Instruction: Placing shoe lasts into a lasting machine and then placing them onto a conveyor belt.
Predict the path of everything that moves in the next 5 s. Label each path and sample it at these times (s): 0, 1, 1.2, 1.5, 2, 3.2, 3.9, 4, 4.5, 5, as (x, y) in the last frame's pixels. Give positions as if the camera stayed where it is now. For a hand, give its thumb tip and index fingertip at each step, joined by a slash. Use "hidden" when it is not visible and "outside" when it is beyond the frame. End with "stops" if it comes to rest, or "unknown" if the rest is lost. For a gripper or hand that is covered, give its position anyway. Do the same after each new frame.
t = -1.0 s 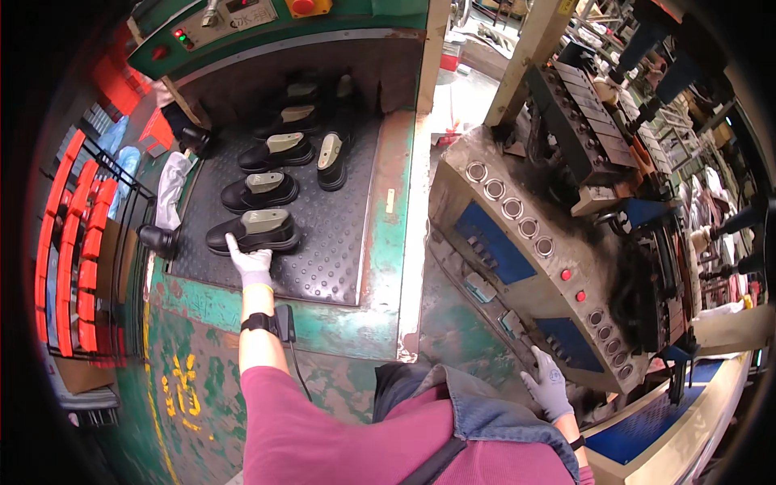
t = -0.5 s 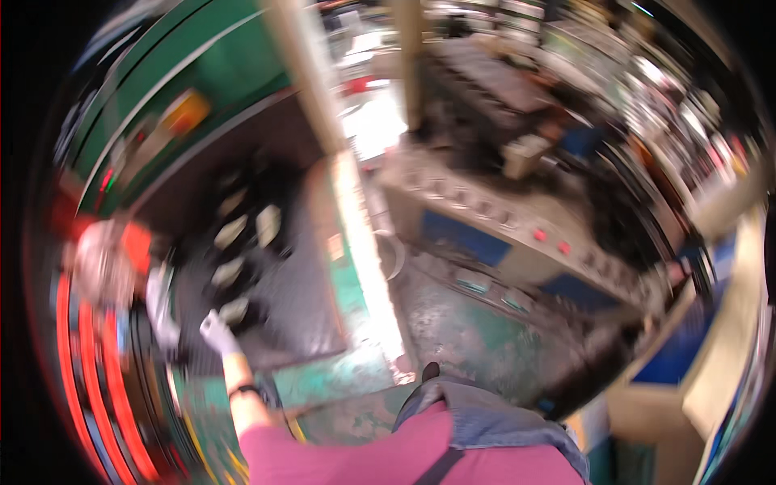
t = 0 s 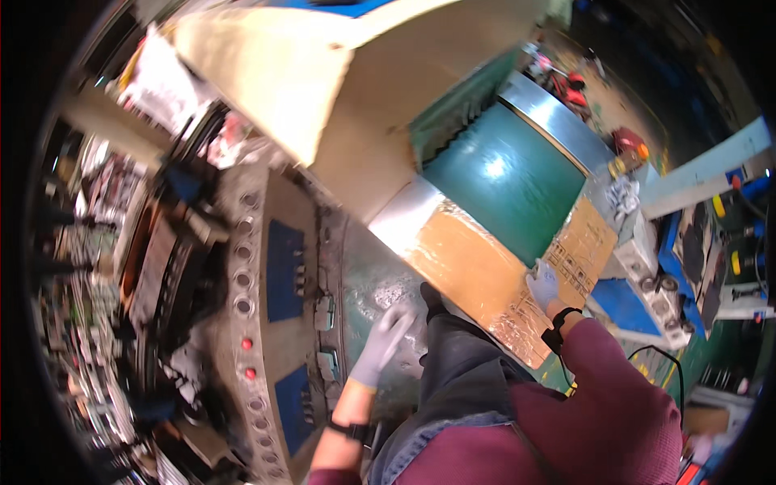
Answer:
black leather shoe on a pale green last: hidden hidden hidden hidden (489, 162) (121, 263) (134, 269) (134, 270) (138, 269) (129, 276)
left hand: (409, 317)/(412, 314) (391, 120)/(383, 125) (388, 119)/(380, 125) (420, 145)/(410, 150) (493, 213)/(482, 196) (312, 385)/(306, 380) (323, 371)/(321, 372) (322, 371)/(321, 372) (326, 374)/(326, 375) outside
right hand: (529, 277)/(537, 263) (542, 278)/(557, 269) (543, 280)/(558, 272) (543, 277)/(557, 267) (484, 180)/(502, 171) (142, 252)/(132, 225) (143, 256)/(135, 252) (143, 256)/(136, 253) (149, 258)/(139, 255) (162, 281)/(176, 277)

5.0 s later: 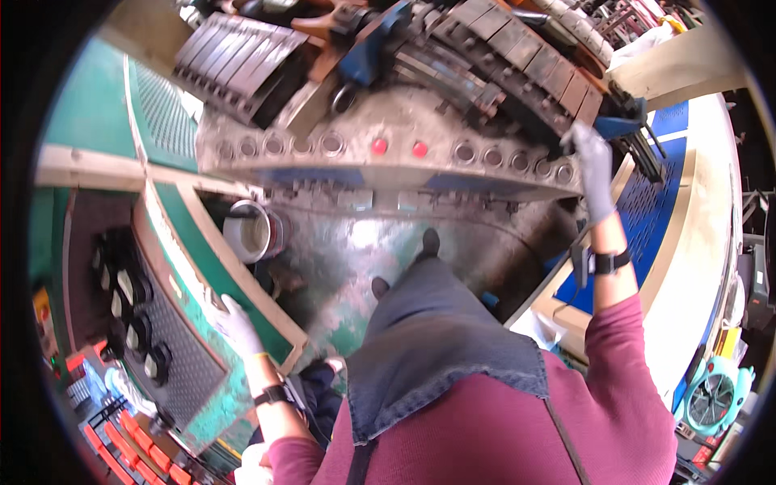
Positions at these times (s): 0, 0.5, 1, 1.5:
black leather shoe on a pale green last: (538, 25) (549, 23) (565, 19) (565, 19)
left hand: (223, 297)/(212, 292) (220, 311)/(204, 309) (220, 310)/(204, 310) (214, 276)/(179, 273)
right hand: (572, 129)/(566, 144) (481, 340)/(490, 347) (459, 298)/(462, 315) (283, 193)/(301, 195)

